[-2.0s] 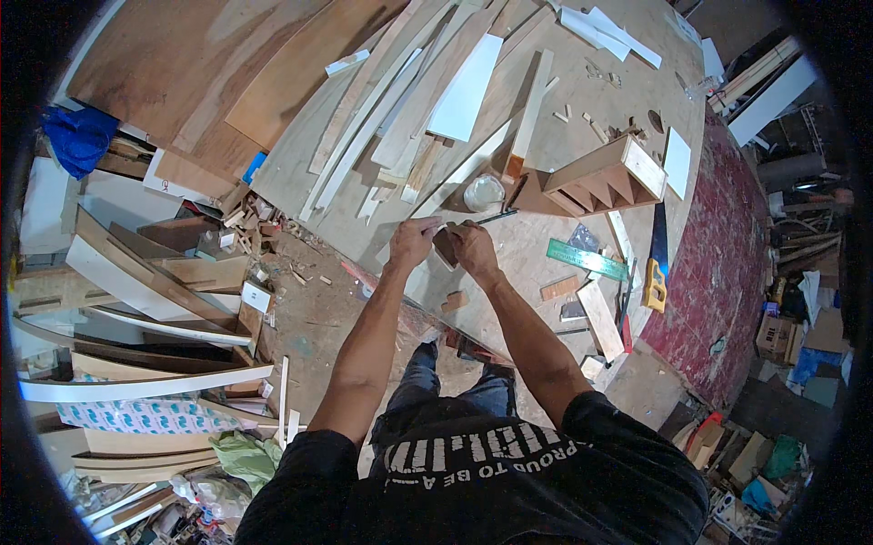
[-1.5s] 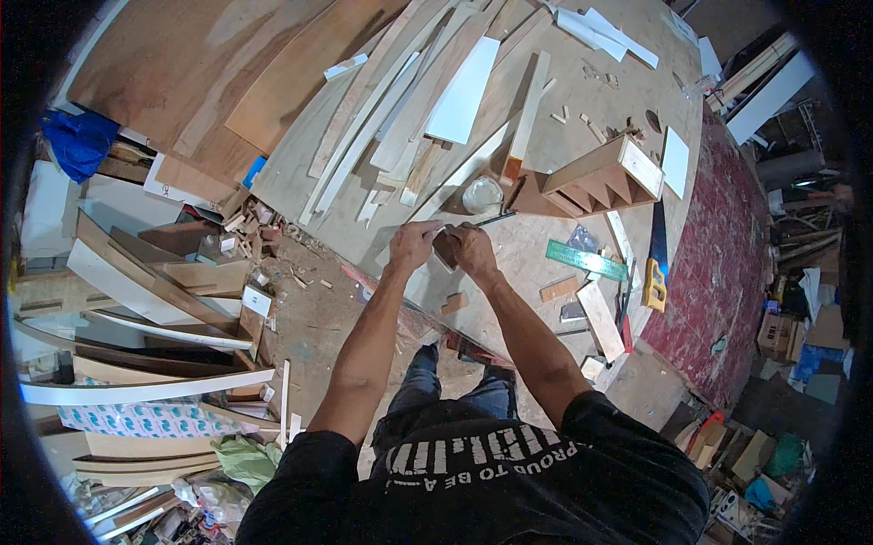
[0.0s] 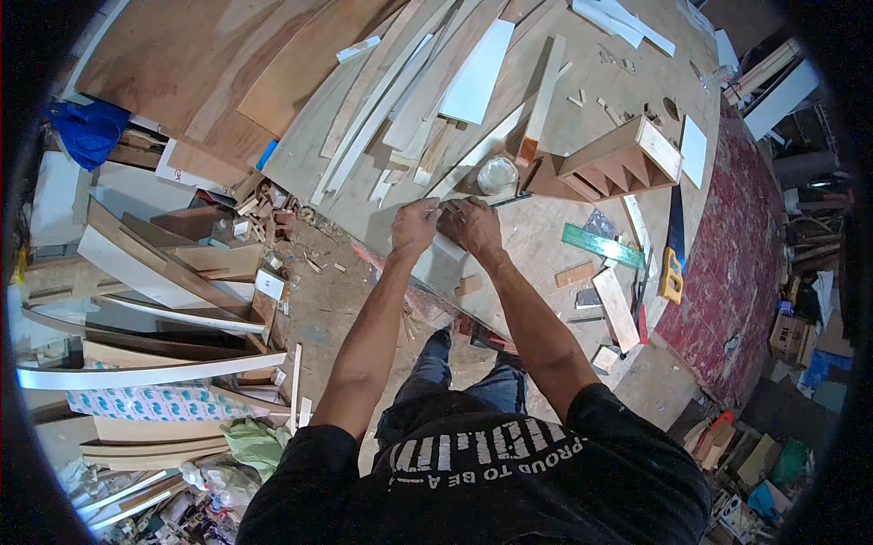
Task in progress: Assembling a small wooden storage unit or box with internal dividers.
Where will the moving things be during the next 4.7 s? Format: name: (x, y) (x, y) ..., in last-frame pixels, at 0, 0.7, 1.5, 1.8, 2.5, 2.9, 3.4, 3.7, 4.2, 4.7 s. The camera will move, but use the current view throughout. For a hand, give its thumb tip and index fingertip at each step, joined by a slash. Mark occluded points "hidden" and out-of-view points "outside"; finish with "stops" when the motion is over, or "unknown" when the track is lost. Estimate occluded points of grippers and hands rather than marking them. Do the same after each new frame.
left hand: (437, 211)/(438, 201) (436, 215)/(435, 212) (415, 240)/(412, 233) (422, 253)/(418, 238) (448, 258)/(452, 241) (467, 251)/(463, 240) (469, 246)/(462, 243) (469, 245)/(462, 241) (469, 246)/(463, 242) (422, 257)/(411, 244)
right hand: (455, 216)/(453, 206) (452, 214)/(450, 210) (454, 238)/(453, 223) (472, 245)/(471, 227) (477, 247)/(465, 234) (483, 247)/(477, 230) (486, 238)/(482, 224) (483, 236)/(480, 225) (483, 236)/(479, 226) (464, 252)/(467, 237)

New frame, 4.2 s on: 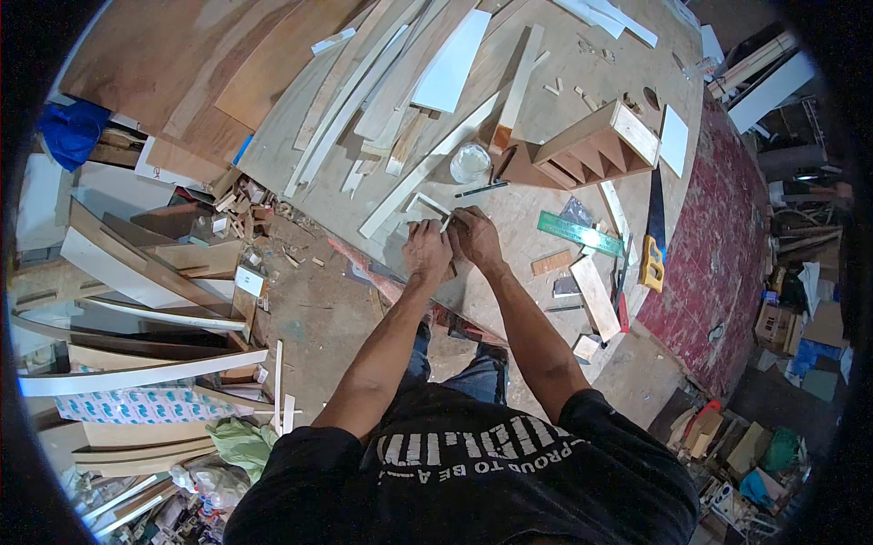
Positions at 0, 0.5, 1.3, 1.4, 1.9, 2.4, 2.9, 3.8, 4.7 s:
left hand: (444, 235)/(438, 231) (397, 246)/(385, 234) (415, 223)/(407, 215) (415, 222)/(407, 214) (418, 220)/(405, 205) (417, 222)/(405, 209) (420, 222)/(408, 209) (403, 214)/(422, 186) (402, 207)/(425, 183)
right hand: (458, 225)/(454, 214) (439, 241)/(441, 226) (423, 236)/(426, 226) (423, 235)/(425, 226) (427, 235)/(428, 223) (449, 238)/(455, 202) (441, 243)/(454, 205) (442, 239)/(453, 206) (445, 237)/(454, 207)

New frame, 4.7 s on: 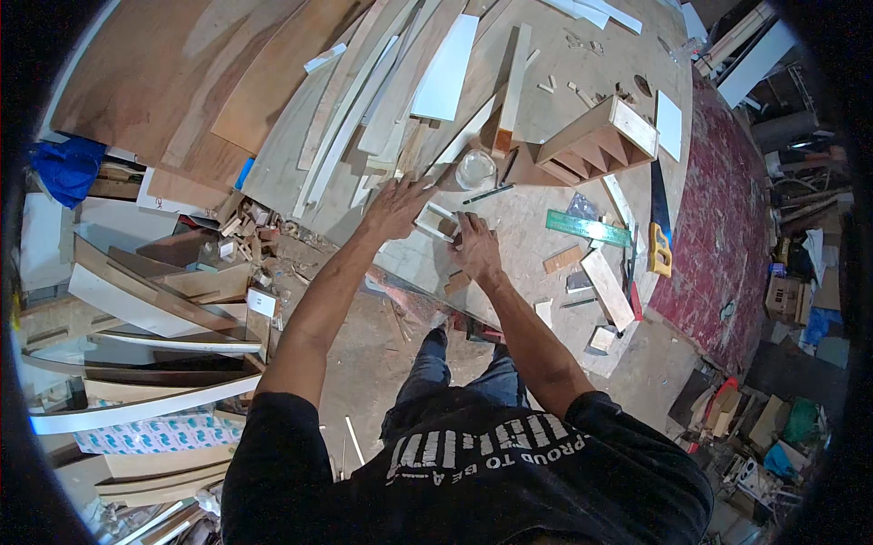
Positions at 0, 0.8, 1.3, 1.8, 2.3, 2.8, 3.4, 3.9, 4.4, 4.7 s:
right hand: (455, 244)/(461, 214) (452, 248)/(459, 216) (449, 248)/(463, 215) (457, 246)/(462, 218) (468, 227)/(459, 224) (465, 231)/(456, 227) (469, 233)/(454, 225) (464, 244)/(449, 230) (459, 242)/(451, 233) (459, 247)/(445, 227)

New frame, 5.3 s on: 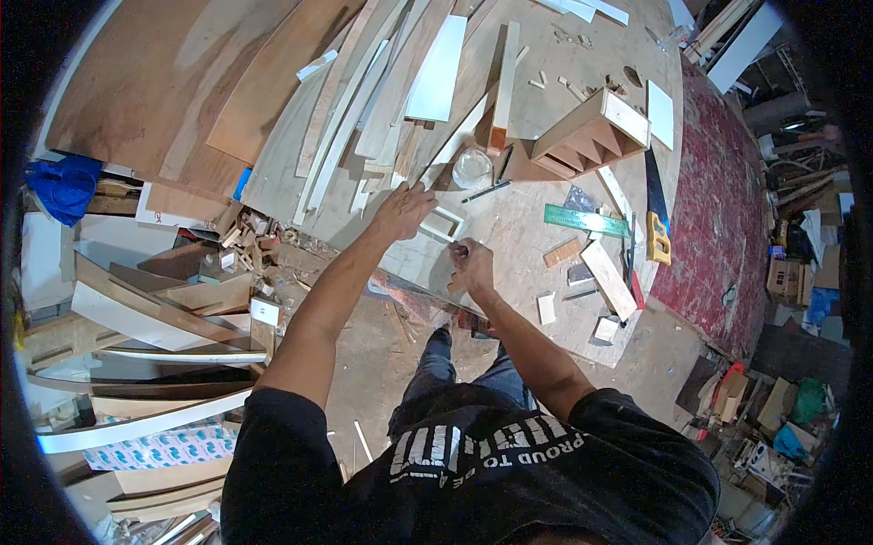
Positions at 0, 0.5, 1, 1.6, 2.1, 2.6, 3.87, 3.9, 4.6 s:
left hand: (413, 217)/(430, 206) (413, 217)/(433, 204) (414, 216)/(429, 208) (413, 219)/(433, 204) (413, 219)/(432, 203) (415, 215)/(432, 205) (410, 218)/(429, 206) (412, 218)/(431, 206) (421, 224)/(414, 187)
right hand: (456, 252)/(457, 252) (454, 250)/(455, 250) (454, 248)/(454, 248) (452, 242)/(463, 226) (457, 238)/(458, 231) (459, 237)/(460, 226) (448, 242)/(454, 218) (448, 240)/(454, 215) (445, 238)/(447, 208)

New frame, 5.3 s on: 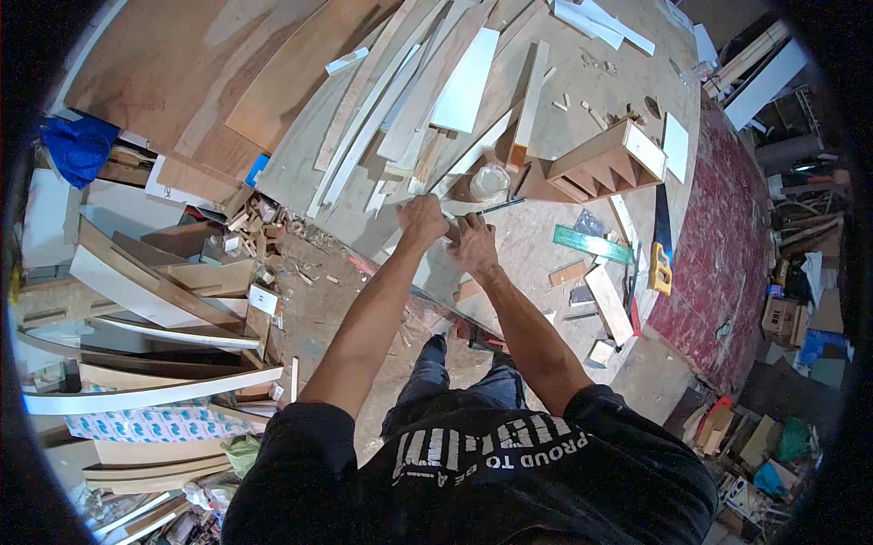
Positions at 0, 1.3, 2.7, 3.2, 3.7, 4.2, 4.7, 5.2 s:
left hand: (439, 221)/(434, 213) (439, 223)/(428, 215) (438, 219)/(432, 216) (438, 220)/(434, 218) (425, 226)/(418, 224) (424, 228)/(444, 211) stops
right hand: (452, 248)/(459, 222) (452, 248)/(457, 223) (453, 249)/(456, 222) (453, 248)/(455, 223) (450, 248)/(455, 221) (452, 249)/(459, 221) (453, 251)/(461, 219) (468, 258)/(481, 230)

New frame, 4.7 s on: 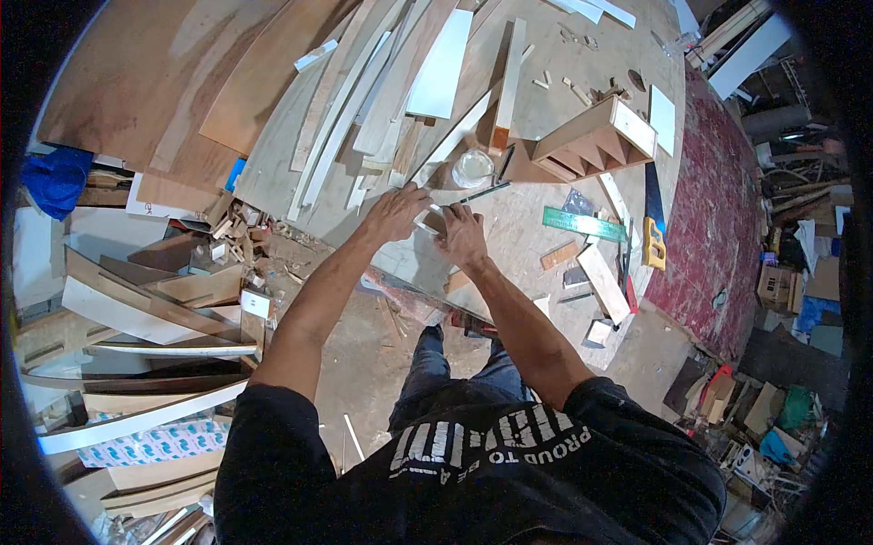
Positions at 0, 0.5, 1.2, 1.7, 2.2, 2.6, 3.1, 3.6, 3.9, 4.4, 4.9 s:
right hand: (437, 241)/(444, 208) (454, 247)/(465, 217) (450, 244)/(459, 222) (450, 246)/(461, 217) (452, 247)/(460, 219) (456, 242)/(456, 211) (458, 243)/(457, 213) (454, 242)/(456, 213) (454, 242)/(456, 211) (455, 241)/(457, 214) (456, 242)/(461, 208)

